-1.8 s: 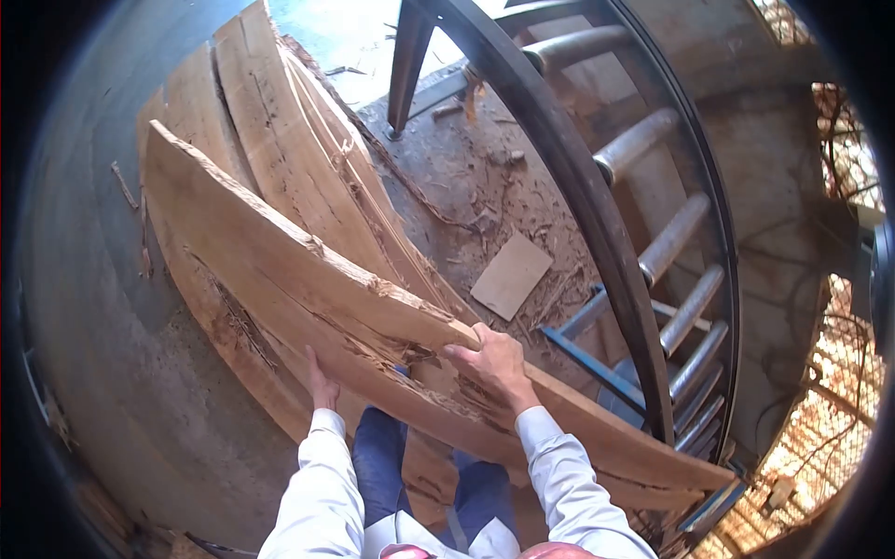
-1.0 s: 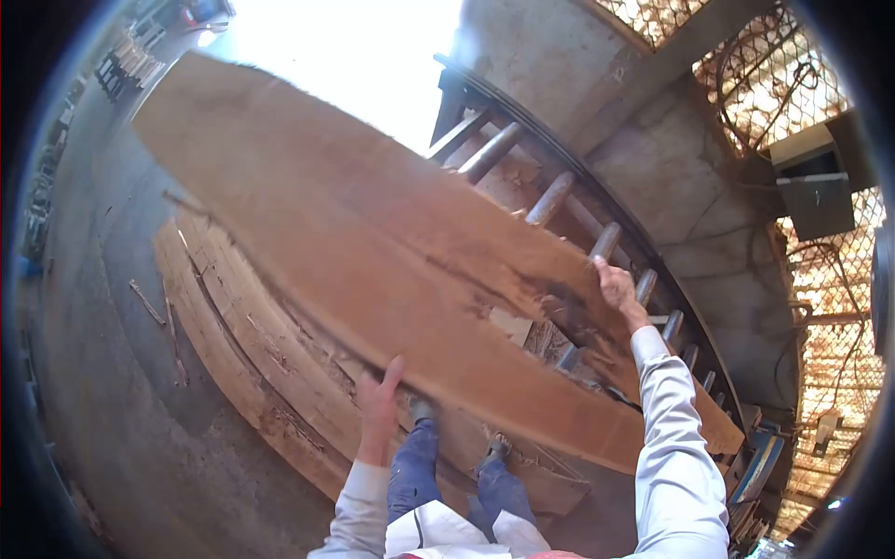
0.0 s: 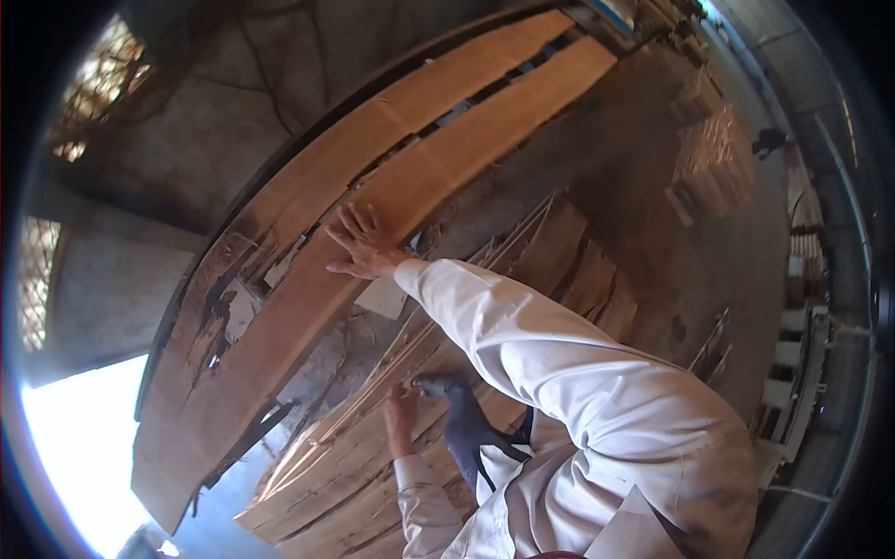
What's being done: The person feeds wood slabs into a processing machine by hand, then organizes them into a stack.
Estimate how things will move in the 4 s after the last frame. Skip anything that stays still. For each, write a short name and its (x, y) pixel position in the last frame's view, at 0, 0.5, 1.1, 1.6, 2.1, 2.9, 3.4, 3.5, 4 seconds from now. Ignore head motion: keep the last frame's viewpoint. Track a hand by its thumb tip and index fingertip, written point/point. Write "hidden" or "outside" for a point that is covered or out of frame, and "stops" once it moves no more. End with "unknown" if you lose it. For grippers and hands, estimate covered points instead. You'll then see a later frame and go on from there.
long split wooden slab: (315, 238) (326, 206) (326, 206) (326, 206) (326, 206) (326, 206) (438, 125) (460, 129) (389, 180)
left hand: (412, 388)/(399, 384) (479, 418)/(476, 425) (501, 268)/(479, 275) (505, 298)/(488, 306) (532, 201)/(503, 181) (506, 147)/(492, 117) (531, 136)/(514, 112) (522, 133)/(503, 112) (525, 118)/(506, 99)
right hand: (330, 265)/(329, 223) (569, 294)/(564, 287) (661, 293)/(659, 296) (642, 320)/(639, 322) (649, 261)/(645, 267) (672, 247)/(669, 254) (603, 115)/(589, 116) (595, 96)/(581, 96) (575, 88)/(574, 84)

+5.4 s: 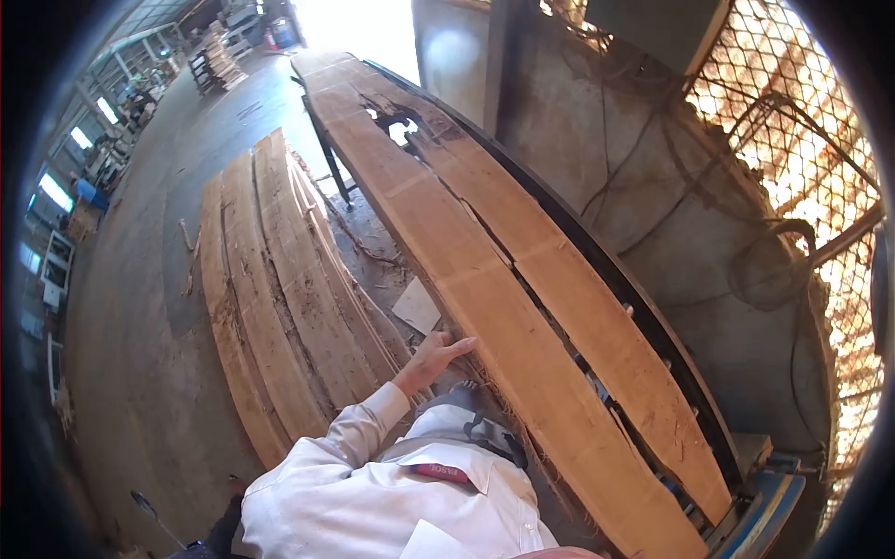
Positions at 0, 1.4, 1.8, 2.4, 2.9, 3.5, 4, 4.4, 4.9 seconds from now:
long split wooden slab: (489, 259) (489, 197) (493, 164) (547, 177) (601, 234) (557, 218) (575, 215) (566, 234) (575, 301)
left hand: (473, 340)/(479, 340) (512, 239)/(495, 223) (558, 190)/(526, 188) (624, 149)/(588, 154) (602, 72)/(572, 89) (536, 76)/(534, 65) (653, 138)/(616, 145) (637, 185)/(621, 180) (594, 239)/(602, 214)
right hand: (618, 548)/(639, 547) (704, 544)/(707, 538) (746, 525)/(748, 523) (757, 433)/(770, 435) (797, 414)/(801, 432) (780, 447)/(781, 460) (770, 369)/(769, 394) (743, 357)/(744, 372) (674, 390)/(696, 391)

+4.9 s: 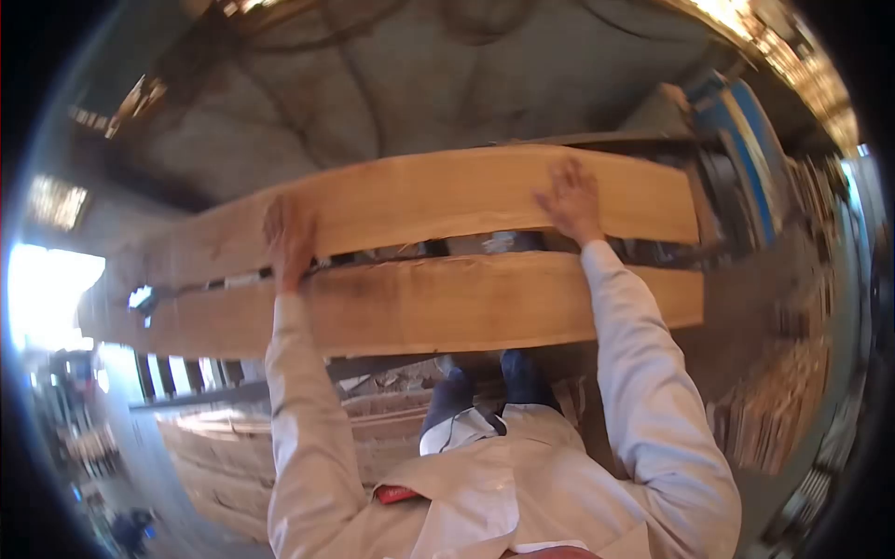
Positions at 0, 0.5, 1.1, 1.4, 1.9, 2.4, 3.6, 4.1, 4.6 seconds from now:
long split wooden slab: (378, 259) (457, 256) (574, 247) (523, 235) (481, 264) (581, 267) (633, 301) (705, 270) (741, 248)
left hand: (311, 220)/(289, 199) (328, 352)/(314, 369) (462, 332)/(453, 345) (462, 332)/(471, 346) (549, 328)/(545, 326) (563, 324)/(547, 318) (691, 350)/(680, 343) (662, 345)/(659, 337) (709, 307)/(702, 302)
right hand: (539, 192)/(556, 163) (560, 194)/(573, 168) (715, 271)/(728, 267) (706, 315)/(695, 307) (704, 300)/(690, 299) (701, 308)/(689, 314) (771, 302)/(763, 304) (773, 303)/(769, 302) (796, 269)/(790, 269)

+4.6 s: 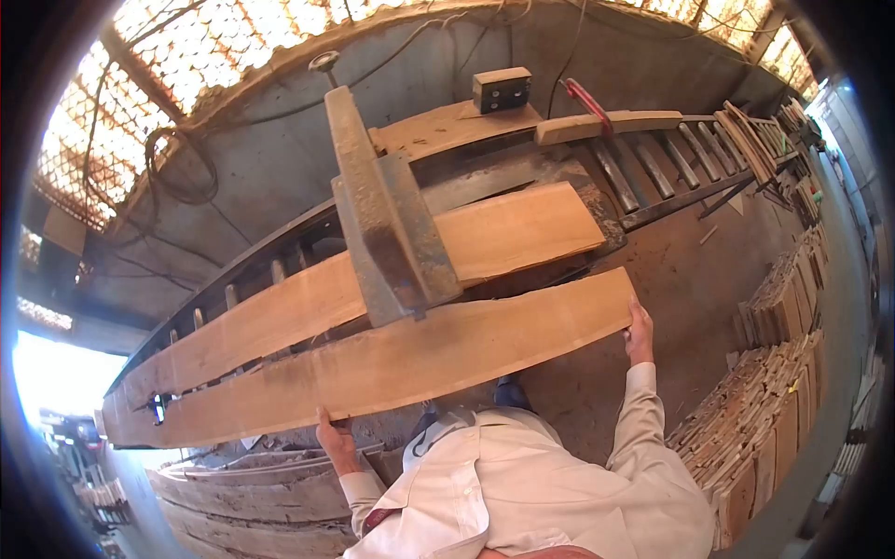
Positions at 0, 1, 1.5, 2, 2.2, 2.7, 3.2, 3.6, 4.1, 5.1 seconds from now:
long split wooden slab: (315, 342) (328, 296) (317, 296) (307, 296) (309, 299) (323, 293) (317, 295) (321, 298) stops
left hand: (315, 410)/(324, 403) (290, 368)/(299, 360) (303, 360)/(314, 355) (309, 362)/(322, 357) (313, 360)/(326, 356) (315, 359)/(328, 356) (311, 358)/(320, 351) (310, 359)/(318, 348) (317, 354)/(297, 352) (319, 355)/(294, 353)
right hand: (634, 299)/(626, 301) (611, 244)/(599, 251) (608, 237)/(597, 241) (610, 239)/(601, 238) (610, 241)/(602, 241) (609, 238)/(621, 242) (590, 223)/(599, 221) (592, 224)/(598, 221) (598, 221)/(599, 220) (597, 219)/(599, 217)

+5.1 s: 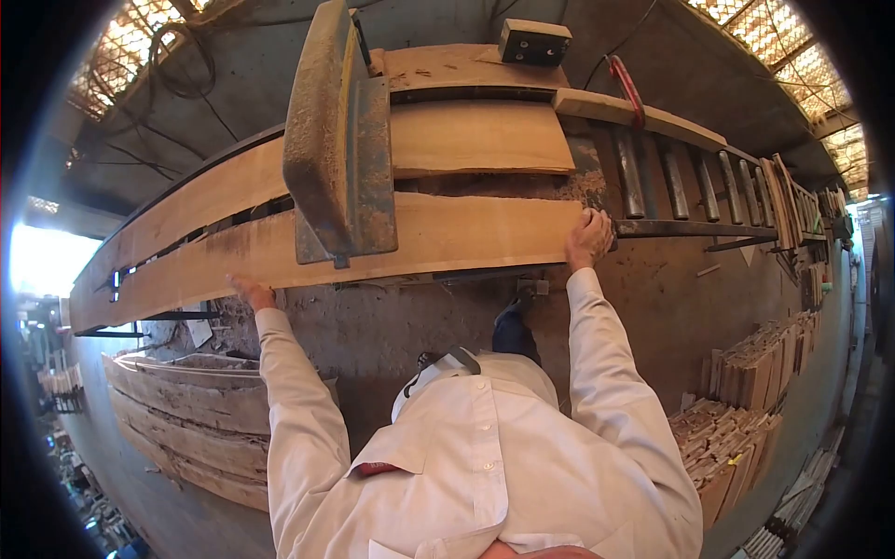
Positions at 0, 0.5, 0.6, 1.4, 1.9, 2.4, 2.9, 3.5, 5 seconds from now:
long split wooden slab: (266, 217) (250, 224) (251, 222) (258, 219) (268, 215) (262, 213) (250, 213) (230, 221) (222, 239)
short wooden offcut: hidden hidden hidden hidden hidden hidden (483, 136) (488, 133) (708, 193)
left hand: (261, 272)/(238, 266) (235, 266)/(240, 268) (226, 274)/(239, 272) (228, 275)/(239, 273) (240, 268)/(238, 271) (229, 273)/(237, 269) (230, 269)/(240, 270) (232, 269)/(239, 267) (255, 296)/(233, 277)
right hand: (588, 211)/(593, 210) (584, 210)/(590, 209) (585, 211)/(591, 209) (586, 210)/(592, 209) (587, 211)/(592, 211) (584, 205)/(591, 202) (509, 159)/(492, 170) (506, 140)/(498, 144) (654, 204)/(676, 207)

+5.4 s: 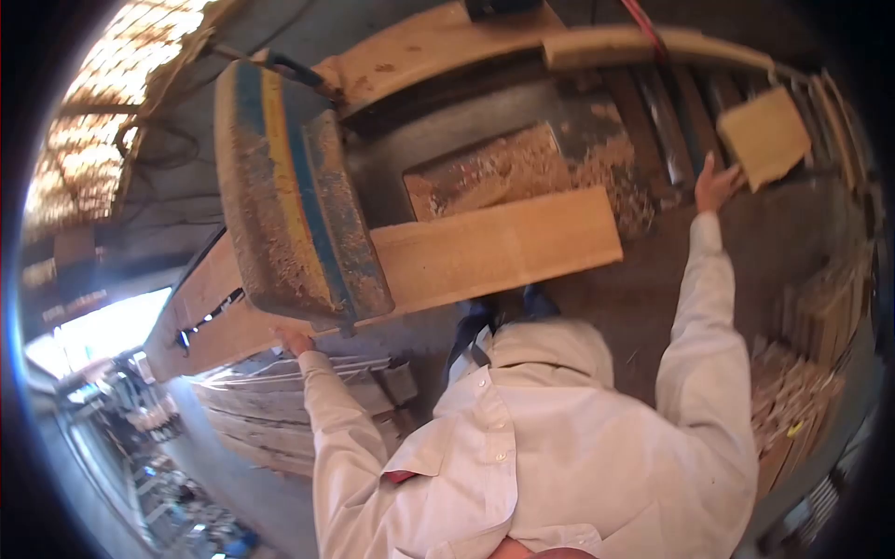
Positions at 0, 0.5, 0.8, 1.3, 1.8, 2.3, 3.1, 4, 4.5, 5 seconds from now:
long split wooden slab: (245, 307) (213, 319) (249, 292) (239, 317) (232, 325) (238, 351) (250, 363) (283, 430) (267, 420) (257, 426)
left hand: (306, 329)/(281, 323) (299, 330)/(288, 325) (270, 329)/(289, 329) (271, 327)/(291, 326) (276, 337)/(293, 333) (294, 386)/(308, 377) (291, 397)/(297, 387) (297, 447)/(300, 435) (288, 456)/(286, 443) (303, 507)/(295, 483)
right hand: (709, 152)/(741, 163) (707, 183)/(718, 178) (645, 253)/(633, 248) (607, 245)/(598, 244) (609, 278)/(596, 267) (571, 334)/(594, 308) (566, 374)/(588, 344) (572, 467)/(565, 457) (607, 462)/(595, 471) (586, 524)/(580, 507)

